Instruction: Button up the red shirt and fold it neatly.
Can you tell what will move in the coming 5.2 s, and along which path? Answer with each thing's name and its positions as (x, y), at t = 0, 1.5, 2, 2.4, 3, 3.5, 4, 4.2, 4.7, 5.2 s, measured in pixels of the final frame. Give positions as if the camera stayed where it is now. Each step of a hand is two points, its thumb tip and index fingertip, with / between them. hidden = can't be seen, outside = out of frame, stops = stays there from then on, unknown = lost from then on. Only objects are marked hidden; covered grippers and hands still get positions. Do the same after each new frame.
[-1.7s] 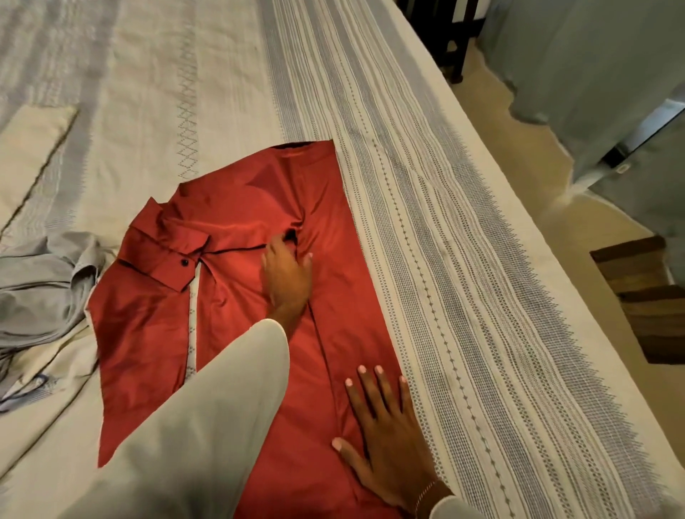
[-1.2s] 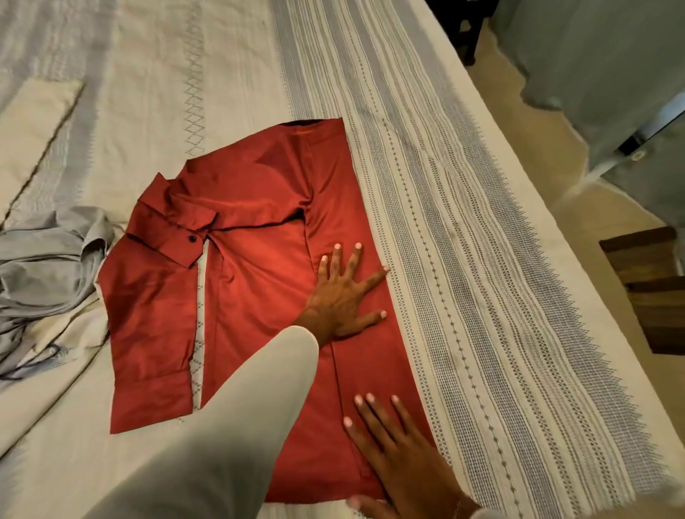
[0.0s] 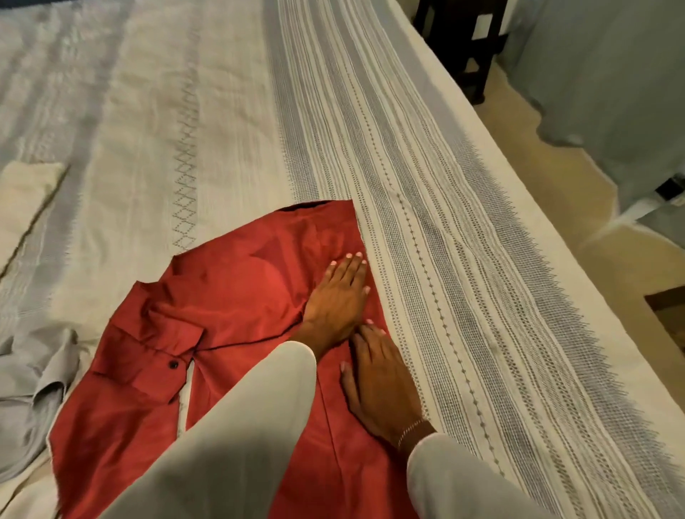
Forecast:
red button-up shirt: (262, 342) (257, 364) (266, 418) (272, 457) (274, 489) (250, 413) (257, 361) (252, 361) (196, 429) (215, 457)
left hand: (368, 286)/(363, 259) (369, 300)/(352, 264) (394, 378)/(379, 329) (399, 455)/(388, 395) (384, 478)/(356, 408) (165, 380)/(138, 392) (130, 348)/(135, 364) (114, 338)/(121, 341) (111, 282)/(176, 282) (318, 391)/(332, 363)
right hand: (345, 364)/(354, 334) (345, 475)/(358, 408) outside/(371, 491) outside outside (275, 464)/(299, 461) (140, 405)/(153, 331) (154, 380)/(129, 340) (147, 369)/(153, 340) outside

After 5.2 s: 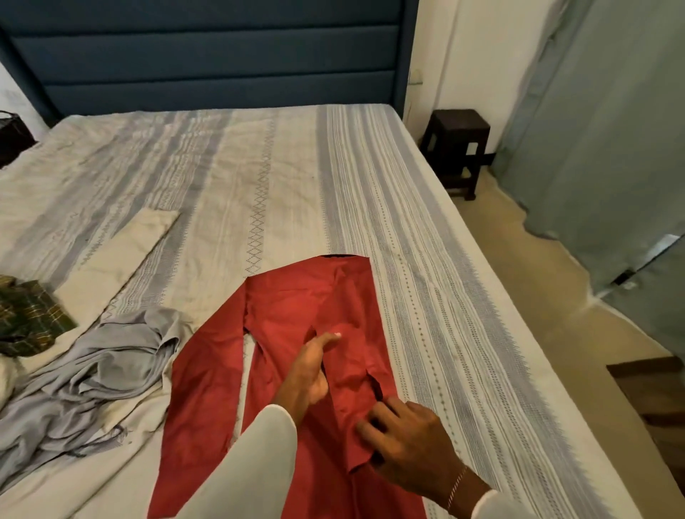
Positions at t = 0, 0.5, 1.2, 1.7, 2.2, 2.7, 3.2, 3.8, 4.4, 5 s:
red button-up shirt: (294, 358) (313, 408) (312, 418) (316, 416) (313, 414) (310, 394) (301, 366) (305, 333) (305, 334) (291, 362)
left hand: (346, 340)/(351, 337) (365, 463)/(366, 462) (377, 511)/(369, 492) (387, 508)/(375, 493) outside/(361, 518) (366, 429)/(344, 400) (353, 364)/(350, 349) (361, 327)/(349, 299) (364, 338)/(345, 307) (262, 366)/(251, 371)
right hand: (369, 446)/(365, 433) outside outside outside/(406, 510) outside (391, 470)/(397, 454) (367, 367)/(365, 359) (355, 290)/(358, 283) (348, 279)/(356, 264) (293, 355)/(297, 351)

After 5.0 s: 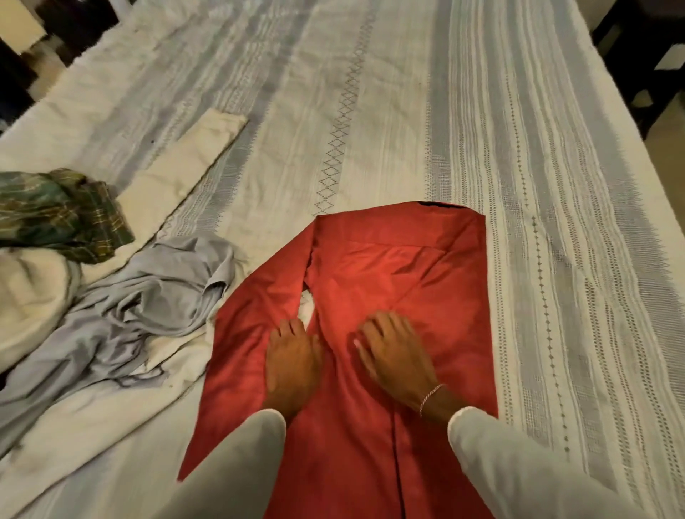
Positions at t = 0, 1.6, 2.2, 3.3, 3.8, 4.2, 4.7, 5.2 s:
red button-up shirt: (353, 348) (352, 423) (350, 420) (363, 432) (393, 457) (411, 442) (397, 424) (392, 357)
left hand: (315, 338)/(302, 338) (288, 259)/(299, 268) (305, 381)/(288, 377) (305, 362)/(271, 368) (368, 398)/(357, 401) (381, 410)/(388, 403) (365, 413)/(369, 375) (309, 331)/(292, 309)
right hand: (357, 339)/(363, 333) outside (244, 466)/(279, 464) (267, 511)/outside outside outside outside/(342, 503) (339, 367)/(332, 353)

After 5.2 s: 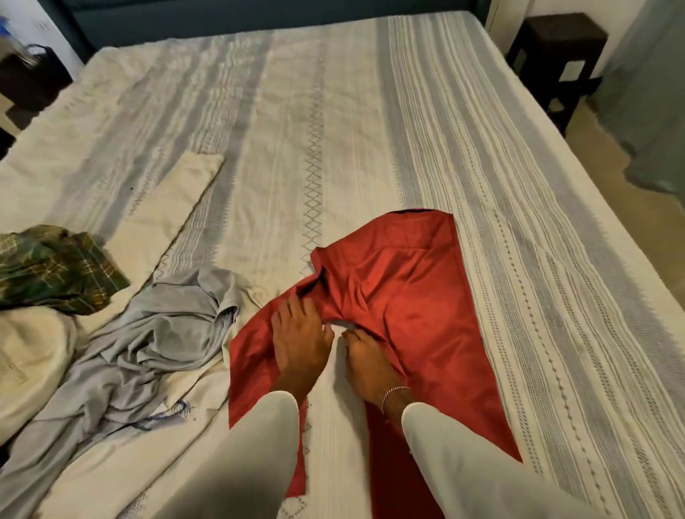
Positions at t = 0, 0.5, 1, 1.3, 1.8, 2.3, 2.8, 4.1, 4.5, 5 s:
red button-up shirt: (405, 342) (395, 318) (424, 326) (425, 328) (423, 325) (418, 315) (416, 309) (421, 328) (424, 359) (433, 408)
left hand: (325, 335)/(306, 318) (327, 260)/(336, 266) (356, 259)/(353, 260) (380, 274)/(365, 284) (370, 290)/(364, 292) (363, 280)/(363, 285) (373, 297)/(366, 294) (357, 295)/(356, 294) (376, 363)/(361, 371) (392, 477)/(378, 484)
right hand: (358, 363)/(349, 352) (344, 274)/(348, 282) (442, 274)/(444, 275) (424, 260)/(461, 236) (460, 288)/(448, 281) (362, 216)/(377, 212) (356, 219)/(360, 220) (362, 330)/(369, 304) (391, 409)/(406, 383) (398, 489)/(425, 498)

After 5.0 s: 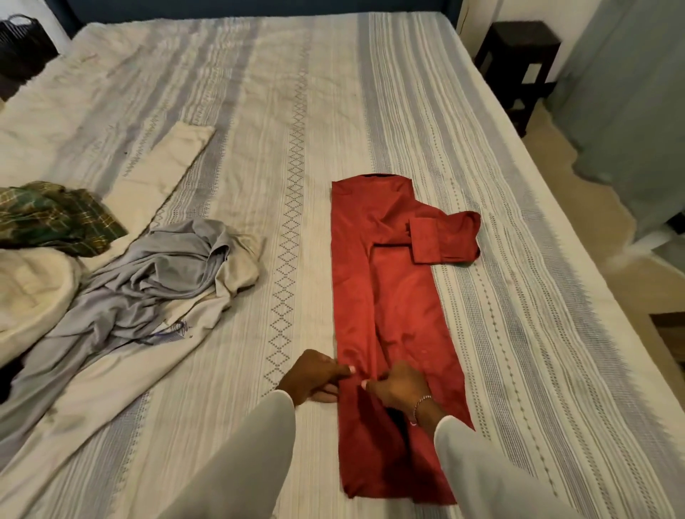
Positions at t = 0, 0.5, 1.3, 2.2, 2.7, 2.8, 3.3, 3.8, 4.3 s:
red button-up shirt: (391, 321) (398, 332) (393, 334) (386, 274) (398, 257) (398, 257) (387, 294) (397, 305) (391, 320)
left hand: (356, 371)/(345, 381) (352, 474)/(346, 468) (356, 375)/(350, 371) (360, 247)/(359, 227) (380, 204)/(393, 222) (381, 189)/(407, 207) (358, 288)/(372, 293) (381, 299)/(406, 310) (369, 332)/(386, 338)
right hand: (361, 380)/(382, 387) (370, 448)/(376, 444) (367, 409)/(383, 413) (432, 243)/(444, 245) (418, 218)/(403, 202) (401, 248)/(379, 226) (375, 326)/(379, 328) (395, 321)/(402, 317) (419, 337)/(398, 351)

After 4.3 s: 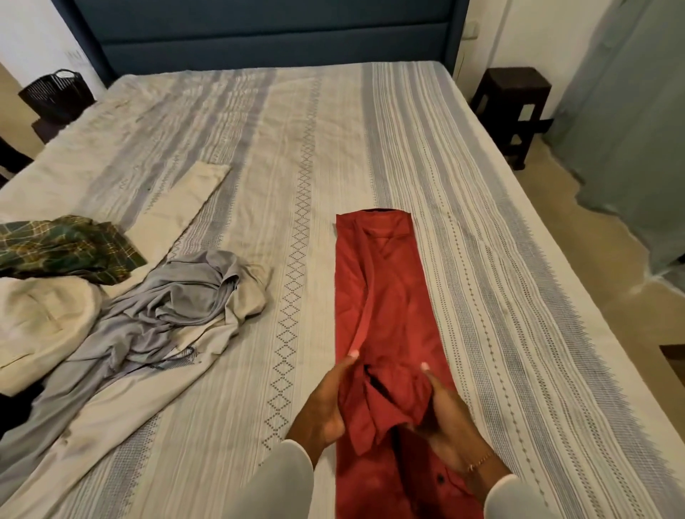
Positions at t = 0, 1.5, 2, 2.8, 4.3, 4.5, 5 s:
red button-up shirt: (387, 348) (386, 352) (391, 359) (390, 340) (385, 299) (384, 295) (387, 324)
left hand: (366, 359)/(382, 365) (364, 441)/(350, 432) (379, 450)/(349, 449) (362, 427)/(366, 407) (363, 343)/(341, 355) (348, 364)/(342, 368) (345, 398)/(338, 396)
right hand: (414, 365)/(395, 378) (388, 452)/(398, 422) (426, 454)/(450, 462) (459, 412)/(446, 421) (430, 352)/(437, 353) (436, 356)/(438, 364) (442, 403)/(443, 391)

